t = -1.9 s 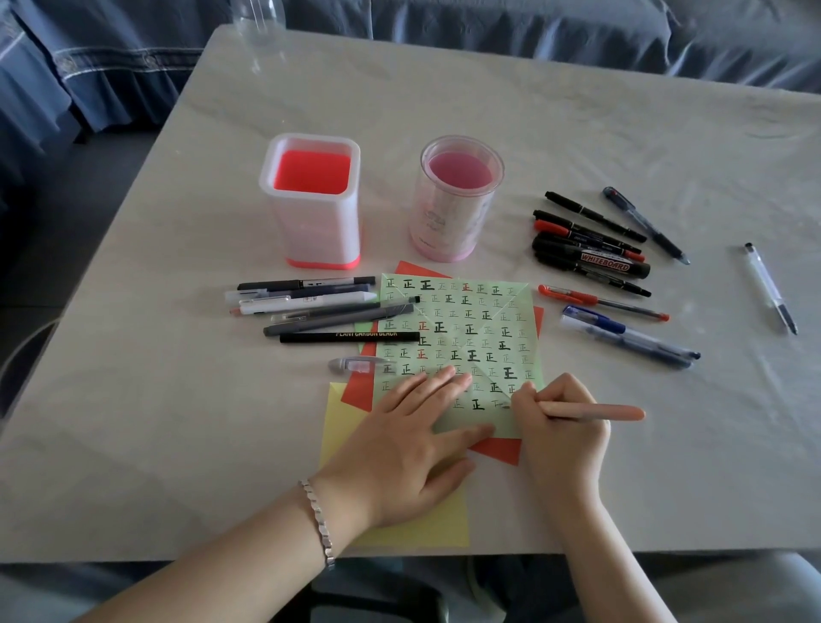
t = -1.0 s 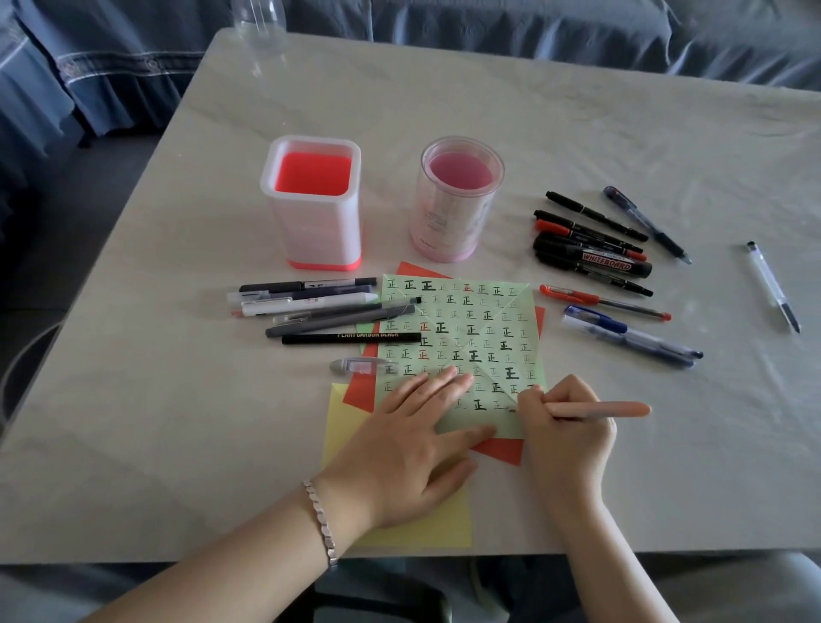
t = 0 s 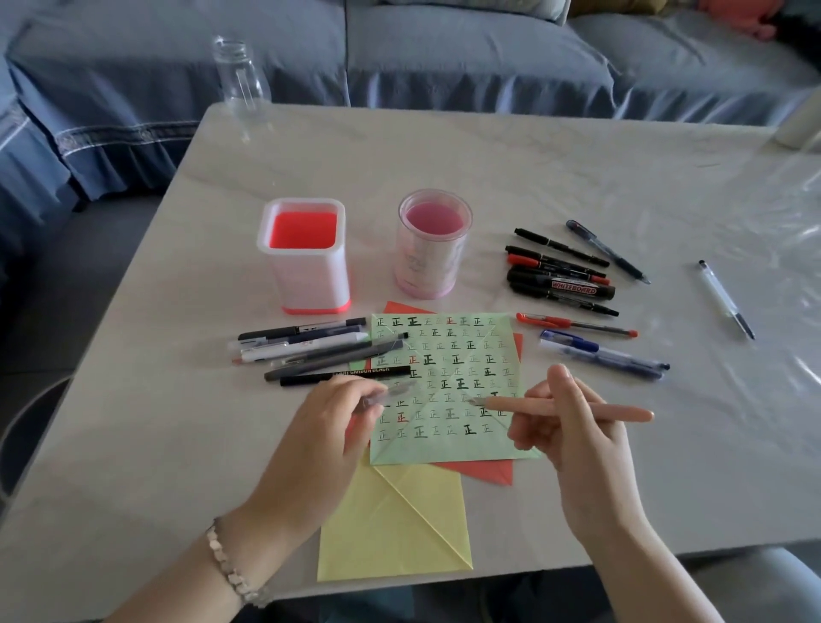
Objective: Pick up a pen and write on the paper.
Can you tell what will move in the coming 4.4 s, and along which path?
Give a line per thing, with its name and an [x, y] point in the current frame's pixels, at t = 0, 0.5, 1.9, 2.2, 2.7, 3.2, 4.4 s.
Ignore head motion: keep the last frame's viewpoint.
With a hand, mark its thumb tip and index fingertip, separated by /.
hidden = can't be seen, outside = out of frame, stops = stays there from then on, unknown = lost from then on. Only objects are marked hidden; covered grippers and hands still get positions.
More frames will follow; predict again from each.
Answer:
peach pen: [564, 409] [567, 407] [371, 363] [328, 378] [321, 382] stops
clear gray pen cap: [385, 394] [434, 406] hidden hidden [275, 391] stops
slim black marker: [577, 303] [577, 303] [564, 293] [555, 306] [524, 394] [556, 409] [605, 418]
black marker cap: [530, 290] [530, 290] [532, 288] [528, 299] [476, 390] hidden [340, 412]
left hand: [386, 398]/[389, 386] [424, 413]/[439, 388] [356, 382]/[357, 367] [305, 406]/[312, 381] [473, 392]/[472, 381] [508, 435]/[520, 434] [481, 479]/[492, 441]
right hand: [553, 365]/[524, 403] [555, 361]/[533, 401] [585, 290]/[567, 278] [572, 303]/[560, 297] [491, 397]/[486, 388] [473, 381]/[517, 418] [543, 383]/[556, 433]

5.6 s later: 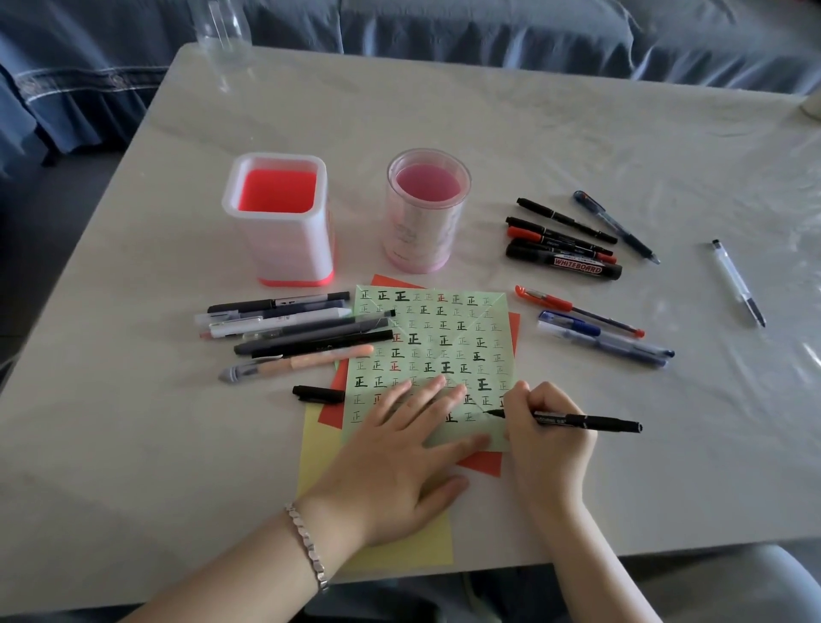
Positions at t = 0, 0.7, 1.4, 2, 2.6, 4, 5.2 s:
slim black marker: [567, 420] [573, 421] [571, 420] [607, 425] [517, 406] [327, 319] [292, 338]
black marker cap: [318, 394] [318, 394] [318, 394] [327, 395] [339, 396] hidden [236, 353]
thick navy-gray pen: [608, 346] [608, 346] [608, 346] [608, 346] [608, 346] [596, 342] [576, 405]
left hand: [466, 469]/[481, 435] [466, 467]/[480, 436] [466, 469]/[479, 437] [358, 395]/[368, 364] [368, 390]/[365, 384] [290, 336]/[297, 323] [517, 439]/[531, 429]
right hand: [519, 384]/[529, 426] [522, 388]/[533, 430] [518, 392]/[534, 433] [536, 372]/[542, 408] [500, 359]/[478, 400] [598, 363]/[596, 338] [489, 364]/[522, 409]

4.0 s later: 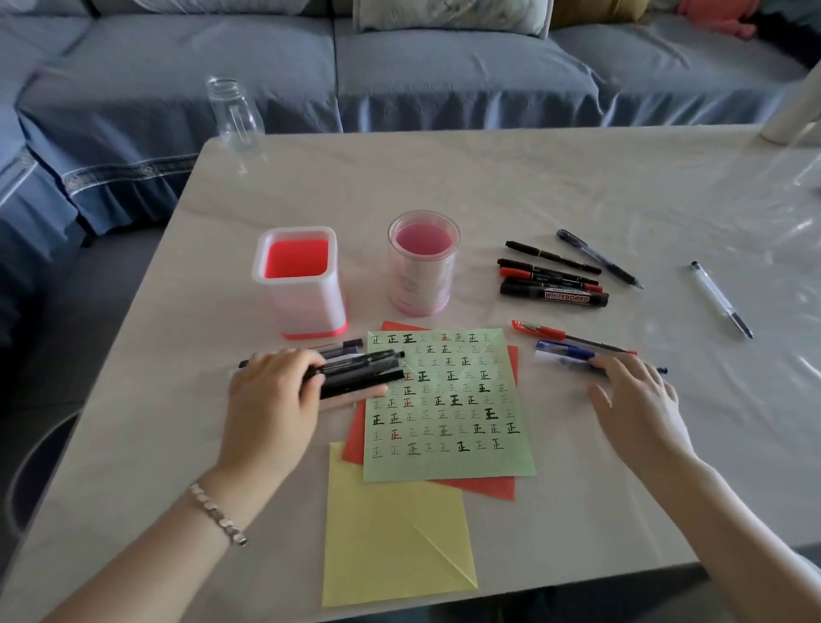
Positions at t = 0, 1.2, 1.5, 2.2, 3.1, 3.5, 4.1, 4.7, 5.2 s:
slim black marker: [344, 365] [316, 385] stops
thick navy-gray pen: [590, 366] [557, 420] [606, 427] [587, 436] [574, 436] [576, 436] [577, 436] [581, 437] [588, 435]
frosted pen cap: [555, 358] hidden hidden [337, 415] stops
left hand: [312, 382]/[318, 370] [513, 454]/[525, 444] [382, 434]/[390, 421] [500, 498]/[513, 463] [501, 497]/[514, 464] [501, 496]/[514, 463] [502, 497]/[515, 463] [500, 497]/[516, 464] [470, 462]/[482, 434]
right hand: [595, 385]/[591, 362] [485, 391]/[517, 428] [558, 396]/[555, 408] [547, 407]/[557, 448] [533, 409]/[548, 449] [538, 416]/[551, 448] [537, 416]/[552, 450] [544, 423]/[559, 452] [533, 402]/[547, 423]

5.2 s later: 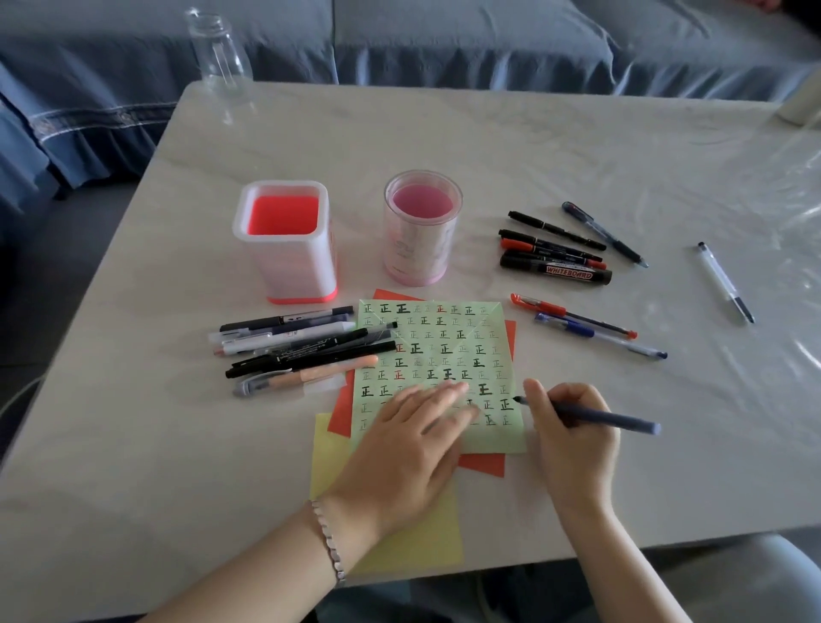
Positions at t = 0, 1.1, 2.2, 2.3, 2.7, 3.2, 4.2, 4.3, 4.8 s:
thick navy-gray pen: [589, 414] [515, 399] [359, 338] [324, 331] [309, 334] [290, 338] stops
frosted pen cap: [325, 385] [384, 398] hidden hidden [233, 349] stops
clear pen with blue grip: [603, 338] [603, 338] [595, 333] [591, 331] [489, 369] [494, 368] [520, 431] [504, 426] [442, 424]
pen cap with blue clip: [555, 320] [555, 320] [556, 321] [554, 319] [439, 336] [412, 384] [256, 416] stops
left hand: [461, 437]/[474, 409] [405, 398]/[406, 391] [342, 350]/[354, 333] [283, 349]/[298, 327] [349, 359]/[361, 309] [411, 391]/[427, 372] [327, 444]/[346, 408] [354, 475]/[377, 443] [353, 466]/[375, 458]
right hand: [530, 378]/[543, 400] [508, 351]/[454, 395] [593, 345]/[580, 321] [600, 345]/[590, 325] [485, 371]/[469, 362] [419, 352]/[426, 366] [463, 384]/[450, 414] [450, 381]/[434, 404] [394, 397]/[404, 440]

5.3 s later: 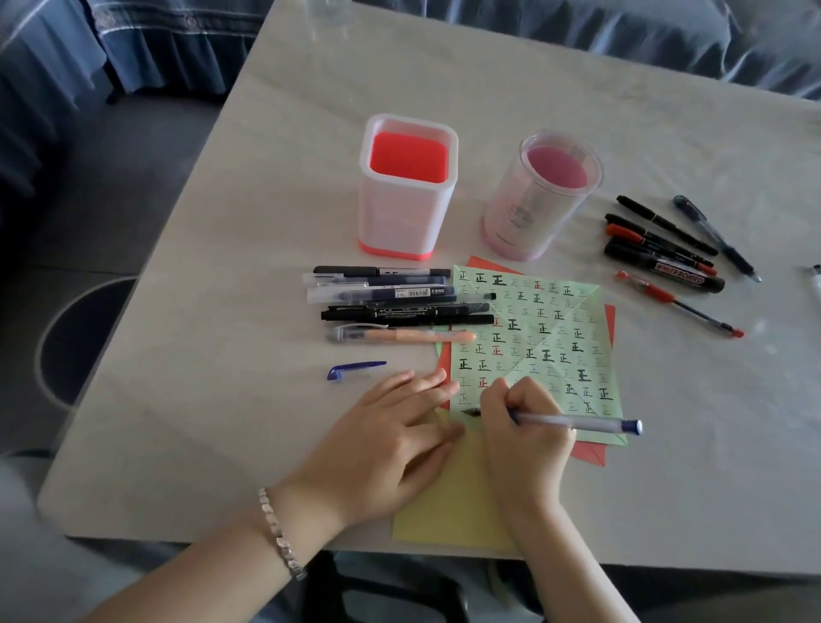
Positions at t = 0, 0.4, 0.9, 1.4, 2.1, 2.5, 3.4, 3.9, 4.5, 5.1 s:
clear pen with blue grip: [555, 420] [557, 419] [557, 418] [551, 418] [576, 424] [654, 440] [683, 427] [677, 440] [446, 271] [397, 275]
pen cap with blue clip: [355, 370] [355, 370] [355, 370] [355, 370] [355, 370] [369, 366] [543, 404] [595, 432] [412, 271] [345, 276]
clear pen with red grip: [681, 304] [681, 304] [681, 304] [681, 304] [681, 304] [681, 304] [681, 304] [681, 304] [679, 304] [652, 377]
pen cap with red clip: [636, 283] [636, 283] [636, 283] [636, 283] [636, 283] [636, 283] [636, 283] [636, 283] [632, 282] [556, 364]
left hand: [455, 439]/[460, 437] [451, 442]/[458, 434] [450, 441]/[459, 435] [451, 442]/[459, 434] [450, 437]/[456, 431] [362, 376]/[359, 357] [560, 414]/[573, 391] [658, 451]/[647, 428] [424, 276]/[416, 281] [582, 367]/[578, 338]
right hand: [493, 378]/[512, 428] [500, 383]/[514, 425] [497, 388]/[512, 429] [492, 387]/[498, 428] [514, 382]/[526, 427] [574, 382]/[585, 411] [690, 376]/[657, 419] [638, 384]/[632, 443] [698, 333]/[687, 299] [642, 376]/[651, 368]

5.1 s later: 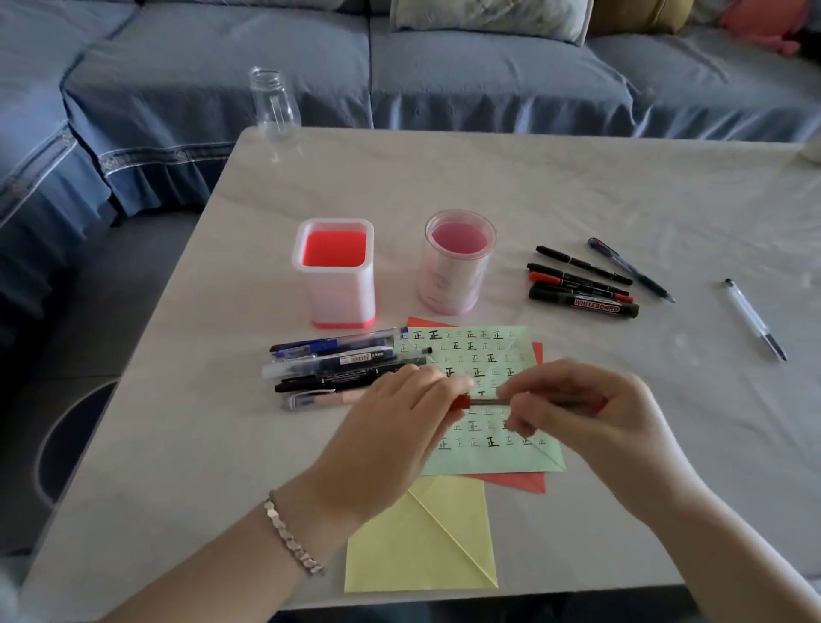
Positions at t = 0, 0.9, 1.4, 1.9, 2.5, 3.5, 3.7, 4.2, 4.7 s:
clear pen with red grip: [520, 402] [541, 456] [510, 444] [497, 453] [497, 452] [496, 451] [498, 451] [509, 451] [579, 454]
pen cap with red clip: [457, 402] [369, 418] [330, 425] [330, 425] [330, 425] [330, 425] [330, 425] [330, 425] [336, 418]
left hand: [468, 402]/[470, 378] [346, 430]/[361, 403] [405, 502]/[424, 482] [406, 496]/[423, 480] [405, 495]/[422, 482] [406, 494]/[421, 478] [405, 493]/[422, 477] [405, 494]/[421, 478] [332, 428]/[331, 418]
right hand: [505, 402]/[507, 394] [494, 420]/[463, 427] [451, 417]/[464, 465] [441, 430]/[454, 467] [443, 427]/[453, 465] [439, 430]/[448, 468] [441, 434]/[451, 471] [453, 433]/[462, 469] [508, 412]/[508, 439]

